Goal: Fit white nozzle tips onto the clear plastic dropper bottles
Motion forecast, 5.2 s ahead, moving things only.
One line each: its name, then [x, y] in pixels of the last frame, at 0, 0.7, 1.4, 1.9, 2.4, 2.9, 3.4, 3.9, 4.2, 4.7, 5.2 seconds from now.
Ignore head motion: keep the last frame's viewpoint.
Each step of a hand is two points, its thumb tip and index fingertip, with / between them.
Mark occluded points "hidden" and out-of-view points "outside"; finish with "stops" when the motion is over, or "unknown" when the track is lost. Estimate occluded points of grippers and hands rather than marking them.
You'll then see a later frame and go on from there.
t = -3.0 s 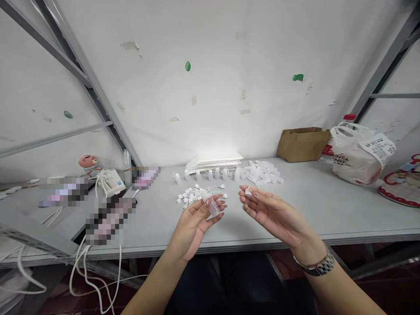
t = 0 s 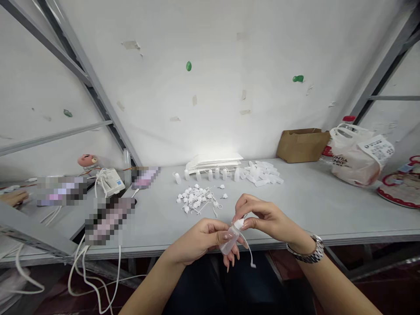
clear plastic dropper bottle: [229, 240] [225, 223] [223, 220] [223, 216] [224, 210] [215, 209] [223, 214] [226, 211] [227, 216] stops
white nozzle tip: [239, 224] [236, 217] [234, 214] [231, 213] [230, 211] [216, 193] [225, 199] [229, 203] [233, 210] stops
white tether strap with cap: [249, 250] hidden hidden hidden hidden [229, 211] [238, 208] [238, 195] [244, 195] [238, 200] [238, 200]
left hand: [235, 232]/[245, 245] [235, 231]/[233, 224] [231, 224]/[231, 214] [223, 219]/[229, 210] [219, 214]/[227, 206] [214, 200]/[225, 203] [223, 206]/[231, 212] [229, 214]/[232, 214] [230, 220]/[233, 213] stops
right hand: [241, 224]/[235, 224] [239, 219]/[231, 217] [236, 216]/[234, 216] [233, 215]/[236, 222] [231, 199]/[236, 221] [235, 205]/[230, 195] [239, 210]/[236, 208] [252, 190]/[248, 193] [251, 191]/[245, 197] [244, 197]/[242, 209] [244, 197]/[240, 206]

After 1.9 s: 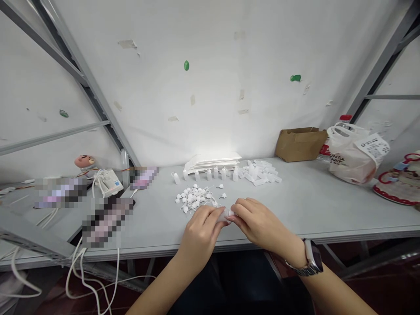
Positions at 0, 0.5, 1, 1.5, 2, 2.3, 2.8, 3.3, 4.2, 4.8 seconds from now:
clear plastic dropper bottle: [222, 216] [222, 210] [213, 209] [221, 214] [224, 211] stops
white nozzle tip: [229, 213] [228, 211] [214, 193] [223, 199] [226, 203] [231, 209] stops
white tether strap with cap: hidden hidden [227, 211] [236, 208] [236, 194] [243, 195] [236, 200] [236, 200] [237, 206] [237, 202]
left hand: [221, 219]/[228, 209] [218, 213]/[225, 206] [212, 199]/[223, 203] [221, 205]/[230, 212] [228, 214]/[231, 214] [228, 220]/[231, 213] stops
right hand: [232, 215]/[235, 222] [229, 199]/[235, 220] [233, 205]/[228, 194] [237, 210]/[235, 208] [250, 189]/[246, 193] [249, 190]/[243, 196] [243, 196]/[240, 208] [242, 197]/[238, 205] [240, 204]/[233, 206] [241, 195]/[239, 207]

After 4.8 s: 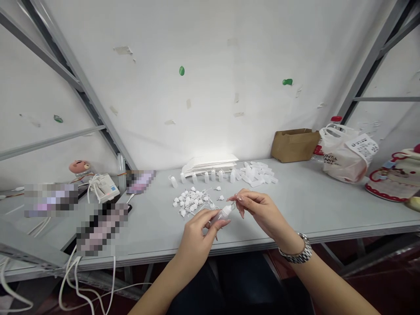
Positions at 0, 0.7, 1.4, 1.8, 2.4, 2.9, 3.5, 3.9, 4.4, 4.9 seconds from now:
clear plastic dropper bottle: [220, 216] [223, 203] [181, 181] [177, 183] stops
white nozzle tip: [226, 211] [230, 196] hidden hidden [177, 179] stops
white tether strap with cap: [233, 204] [233, 189] hidden hidden hidden hidden hidden hidden hidden hidden
clear plastic dropper bottle: hidden hidden hidden hidden hidden [254, 184] [240, 192] [234, 200] [228, 206] [229, 205]
left hand: [225, 219]/[227, 216] [225, 218]/[219, 201] [214, 223]/[214, 215] [215, 224]/[216, 216] [207, 201]/[221, 199] [194, 190]/[216, 195] [188, 189]/[202, 192] [198, 210]/[198, 208] [214, 218]/[216, 214] [210, 212]/[211, 214]
right hand: [237, 197]/[235, 209] [234, 185]/[234, 192] [178, 172]/[178, 166] [174, 175]/[175, 170] [251, 166]/[246, 163] [261, 187]/[253, 185] [239, 191]/[239, 186] [233, 199]/[232, 194] [226, 207]/[226, 202] [227, 205]/[229, 201]

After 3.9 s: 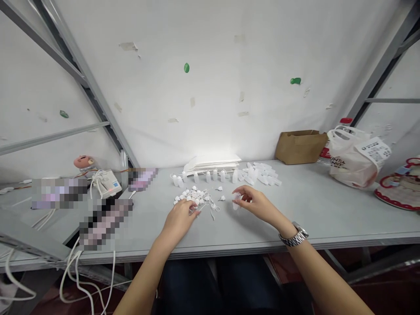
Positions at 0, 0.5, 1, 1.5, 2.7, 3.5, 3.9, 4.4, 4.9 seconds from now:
clear plastic dropper bottle: [236, 201] [230, 207] [231, 206] [229, 201] [216, 209] [217, 209] [220, 201] [220, 204] [220, 206]
white tether strap with cap: hidden hidden [211, 213] [198, 196] [201, 196] [205, 199] stops
left hand: [200, 210]/[200, 208] [215, 219]/[217, 215] [211, 212]/[212, 215] [197, 192]/[195, 196] [195, 192]/[193, 192] [201, 196]/[196, 195] [199, 201]/[194, 199] [200, 205]/[198, 199] [198, 205]/[195, 197]
right hand: [235, 200]/[234, 195] [228, 208]/[228, 203] [229, 206]/[231, 202] [228, 200]/[230, 197] [224, 207]/[224, 204] [223, 211]/[222, 213] [227, 205]/[228, 207] [228, 205]/[227, 211] [228, 208]/[226, 211]

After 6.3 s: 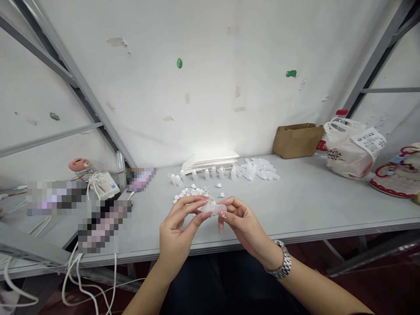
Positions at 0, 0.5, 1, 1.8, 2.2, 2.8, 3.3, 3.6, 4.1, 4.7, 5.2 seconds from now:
clear plastic dropper bottle: [216, 209] [221, 209] [226, 206] [219, 214] [219, 217] [217, 218] [219, 217] [217, 218] [217, 217] [219, 217] [195, 194]
white tether strap with cap: [210, 201] [213, 199] [218, 193] [217, 199] [217, 201] [220, 197] [220, 199] [220, 198] [222, 198] [224, 195] [207, 196]
left hand: [205, 212]/[209, 205] [207, 220]/[213, 205] [216, 226]/[223, 204] [206, 215]/[204, 201] [201, 212]/[206, 208] [208, 212]/[210, 206] [211, 213]/[211, 205] [213, 215]/[212, 205] [209, 211]/[211, 206] [214, 212]/[213, 204] [200, 197]/[197, 189]
right hand: [221, 212]/[222, 208] [223, 215]/[228, 209] [230, 212]/[233, 207] [225, 218]/[226, 218] [224, 223]/[226, 219] [222, 221]/[223, 222] [220, 224]/[225, 219] [220, 222]/[222, 224] [217, 223]/[222, 220] [218, 224]/[226, 221] [223, 201]/[220, 196]

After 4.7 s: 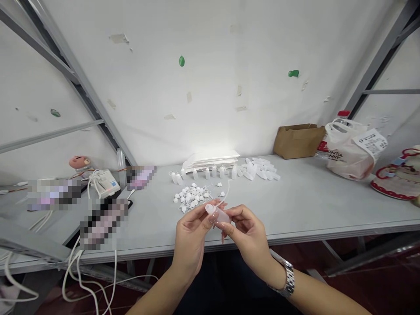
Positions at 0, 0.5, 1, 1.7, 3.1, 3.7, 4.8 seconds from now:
clear plastic dropper bottle: [220, 216] [196, 193] [191, 188] [213, 201] [227, 217] [222, 217] [222, 210]
white tether strap with cap: [225, 194] [208, 195] [201, 192] hidden hidden hidden hidden
white nozzle tip: [222, 193] [222, 193] [223, 192] [237, 190] [232, 208] [230, 212] [227, 204]
left hand: [215, 211]/[214, 203] [201, 196]/[198, 188] [194, 190]/[192, 183] [216, 205]/[217, 191] [231, 217]/[220, 201] [223, 219]/[218, 194] [223, 212]/[228, 197]
right hand: [219, 223]/[227, 220] [224, 200]/[221, 195] [228, 196]/[221, 193] [237, 191]/[232, 190] [234, 208]/[230, 207] [239, 213]/[228, 209] [238, 205]/[230, 200]

